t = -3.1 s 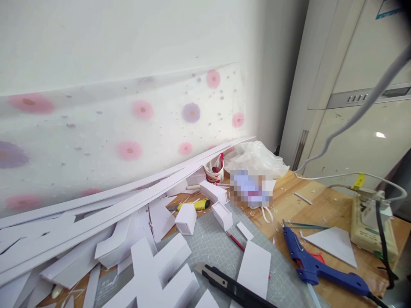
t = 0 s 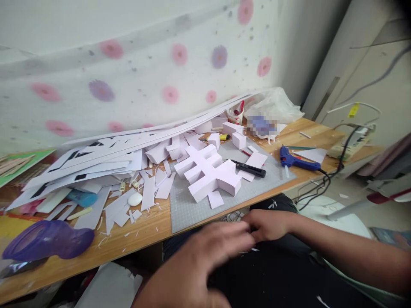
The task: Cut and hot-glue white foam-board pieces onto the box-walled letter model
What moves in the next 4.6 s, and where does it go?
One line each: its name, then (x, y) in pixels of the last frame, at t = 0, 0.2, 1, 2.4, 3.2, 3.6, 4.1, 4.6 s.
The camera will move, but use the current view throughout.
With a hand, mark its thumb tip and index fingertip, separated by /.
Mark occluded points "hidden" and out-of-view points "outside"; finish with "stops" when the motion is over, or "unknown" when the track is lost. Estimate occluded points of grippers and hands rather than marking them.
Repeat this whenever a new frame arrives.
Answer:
black utility knife: (249, 169) (249, 169) (249, 169) (249, 169) (249, 169) (249, 169) (249, 169) (236, 155)
rectangular white foam-board piece: (254, 163) (254, 163) (254, 163) (254, 163) (256, 170) (258, 173) (223, 243) (213, 250)
left hand: (241, 300)/(244, 240) outside/(323, 300) (204, 241)/(210, 241) (222, 231)/(230, 228) (182, 212)/(185, 208) (181, 213)/(183, 208) (214, 235)/(231, 218) (203, 247)/(221, 221)
right hand: (232, 223)/(227, 215) (247, 233)/(240, 232) (227, 212)/(220, 204) (257, 187)/(251, 182) unknown

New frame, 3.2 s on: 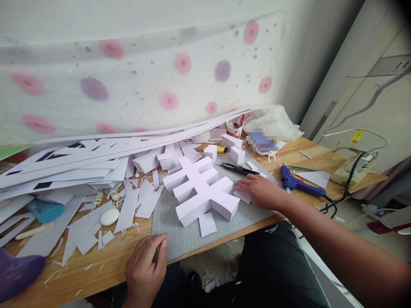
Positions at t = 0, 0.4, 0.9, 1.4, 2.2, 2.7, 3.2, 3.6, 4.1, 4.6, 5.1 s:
black utility knife: (240, 169) (240, 169) (240, 169) (233, 168) (248, 243) (244, 286) (244, 291) (242, 286) (236, 272) (232, 267) (234, 267)
rectangular white foam-board piece: (257, 192) (258, 197) outside outside (205, 281) (207, 301) outside outside outside outside (203, 300)
left hand: (165, 241)/(169, 236) (164, 243)/(167, 237) (203, 296)/(227, 263) outside/(213, 266) (218, 305)/(207, 250) outside/(209, 265) outside/(215, 282) outside/(220, 293) outside/(219, 298) outside/(216, 299) outside/(197, 274)

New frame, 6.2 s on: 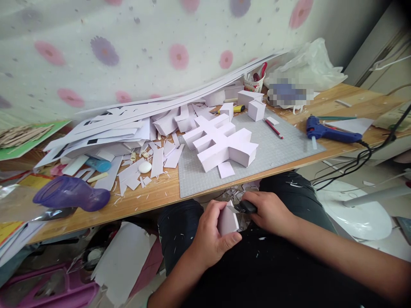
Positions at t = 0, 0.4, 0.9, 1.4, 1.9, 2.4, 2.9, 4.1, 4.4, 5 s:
black utility knife: (247, 207) (244, 201) (241, 213) (246, 211) (257, 204) (252, 209) (248, 214) (242, 205) (244, 209) (274, 178)
rectangular white foam-board piece: (228, 220) (232, 226) (212, 218) (221, 202) (230, 218) (225, 211) (224, 220) (222, 221) (209, 211) (254, 171)
left hand: (242, 237)/(232, 207) (242, 243)/(234, 211) (185, 199)/(210, 185) (222, 202)/(213, 185) (242, 217)/(222, 185) (240, 227)/(228, 195) (239, 235)/(229, 206) (236, 238)/(226, 208) (197, 215)/(206, 185) (204, 173)/(195, 158)
right hand: (253, 210)/(246, 208) (247, 205)/(246, 206) (231, 225)/(236, 226) (234, 220)/(243, 222) (241, 209)/(246, 213) (248, 212)/(248, 214) (246, 215)/(244, 217) (235, 210)/(239, 214) (235, 231)/(225, 200) (262, 195)/(248, 169)

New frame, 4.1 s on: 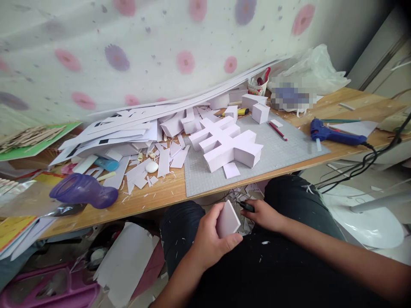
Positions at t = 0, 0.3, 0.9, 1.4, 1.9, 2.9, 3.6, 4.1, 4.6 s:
black utility knife: (247, 206) (250, 208) (279, 178) (270, 170) (274, 179) (268, 170) (283, 171) (283, 157) (284, 144)
rectangular white foam-board piece: (228, 220) (216, 209) (260, 171) (257, 167) (260, 179) (257, 174) (258, 176) (256, 175) (253, 173)
left hand: (242, 236)/(232, 207) (205, 211)/(212, 184) (210, 173)/(201, 159) (211, 167)/(207, 156) (221, 168)/(221, 157) (265, 191)/(260, 168) (269, 193)/(262, 167) stops
right hand: (240, 211)/(244, 215) (241, 229)/(230, 199) (268, 194)/(253, 170) (264, 177)/(253, 161) (267, 182)/(252, 172) (262, 174)/(250, 173) (289, 180)/(273, 159) unknown

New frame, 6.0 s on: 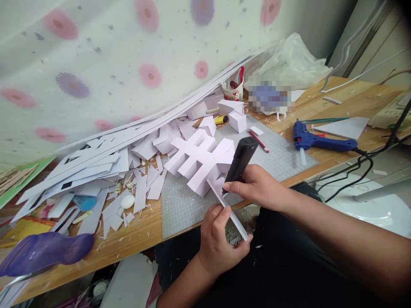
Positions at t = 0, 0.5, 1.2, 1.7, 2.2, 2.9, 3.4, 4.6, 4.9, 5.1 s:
black utility knife: (239, 163) (285, 191) (269, 231) (273, 250) (243, 288) (258, 268) hidden outside outside outside
rectangular white foam-board piece: (227, 208) (222, 208) (222, 248) (225, 268) (219, 276) (220, 265) (215, 249) (205, 243) (198, 242) (187, 240)
left hand: (244, 232)/(231, 209) (220, 233)/(213, 220) (196, 239)/(193, 232) (204, 252)/(204, 237) (216, 279)/(228, 250) (217, 260)/(218, 258) (205, 247)/(209, 250) (192, 244)/(199, 249) (182, 242)/(188, 242) (172, 242)/(179, 243)
right hand: (224, 186)/(229, 189) (243, 190)/(240, 179) (232, 223)/(230, 207) (231, 243)/(232, 219) (220, 263)/(211, 250) (226, 245)/(221, 227) unknown

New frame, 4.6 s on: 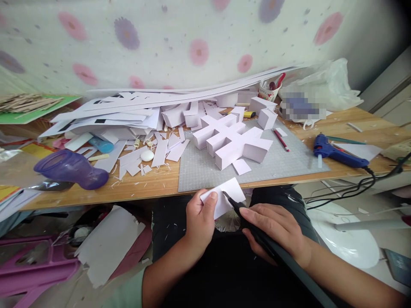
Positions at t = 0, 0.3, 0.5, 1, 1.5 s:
black utility knife: (276, 252) (279, 259) (302, 258) (280, 189) (268, 191)
rectangular white foam-board piece: (223, 197) (217, 195) (210, 189) (234, 209) (232, 217)
left hand: (214, 194)/(214, 202) (205, 189)/(206, 195) (200, 185)/(200, 191) (223, 206)/(222, 206) (222, 208)/(222, 212)
right hand: (250, 227)/(239, 211) (256, 240)/(243, 223) (261, 237)/(253, 226) (249, 205)/(243, 202) (242, 210)/(235, 196)

